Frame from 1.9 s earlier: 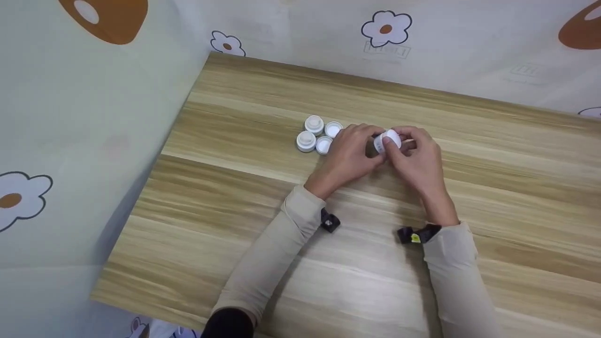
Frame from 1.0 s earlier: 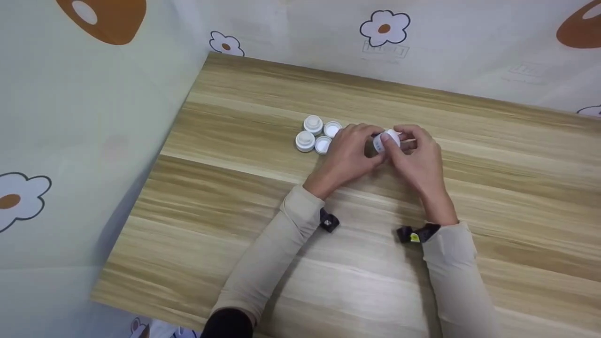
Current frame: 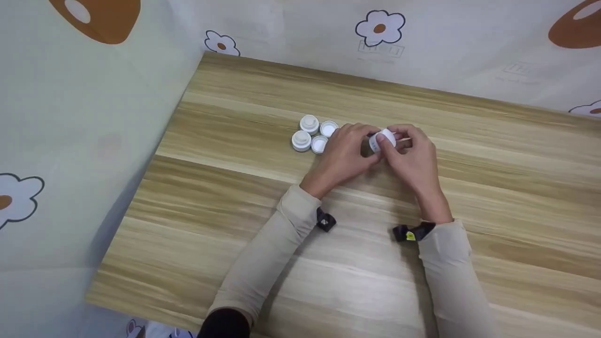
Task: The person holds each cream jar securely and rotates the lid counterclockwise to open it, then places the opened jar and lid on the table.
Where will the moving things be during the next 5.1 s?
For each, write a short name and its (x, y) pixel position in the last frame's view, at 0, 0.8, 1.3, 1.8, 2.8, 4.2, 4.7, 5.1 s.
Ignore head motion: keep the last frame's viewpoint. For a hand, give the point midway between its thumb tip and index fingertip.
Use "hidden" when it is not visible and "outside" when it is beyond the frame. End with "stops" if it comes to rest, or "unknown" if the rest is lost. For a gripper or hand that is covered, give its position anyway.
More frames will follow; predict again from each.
left hand: (377, 146) (378, 147) (378, 147) (377, 147) (377, 146) (372, 144) (364, 145) (361, 144)
right hand: (380, 137) (381, 138) (381, 138) (381, 135) (381, 138) (391, 130) (384, 135) (383, 144)

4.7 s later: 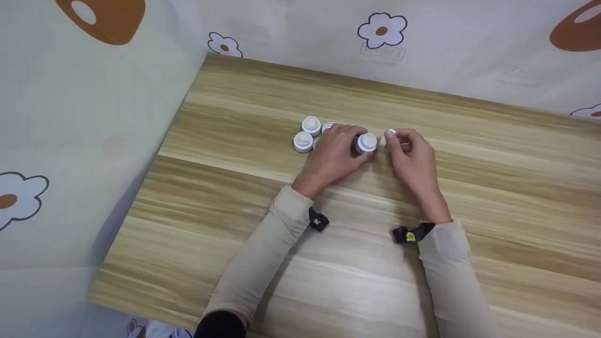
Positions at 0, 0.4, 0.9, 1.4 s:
right hand: (385, 137) (385, 145) (388, 150) (386, 152)

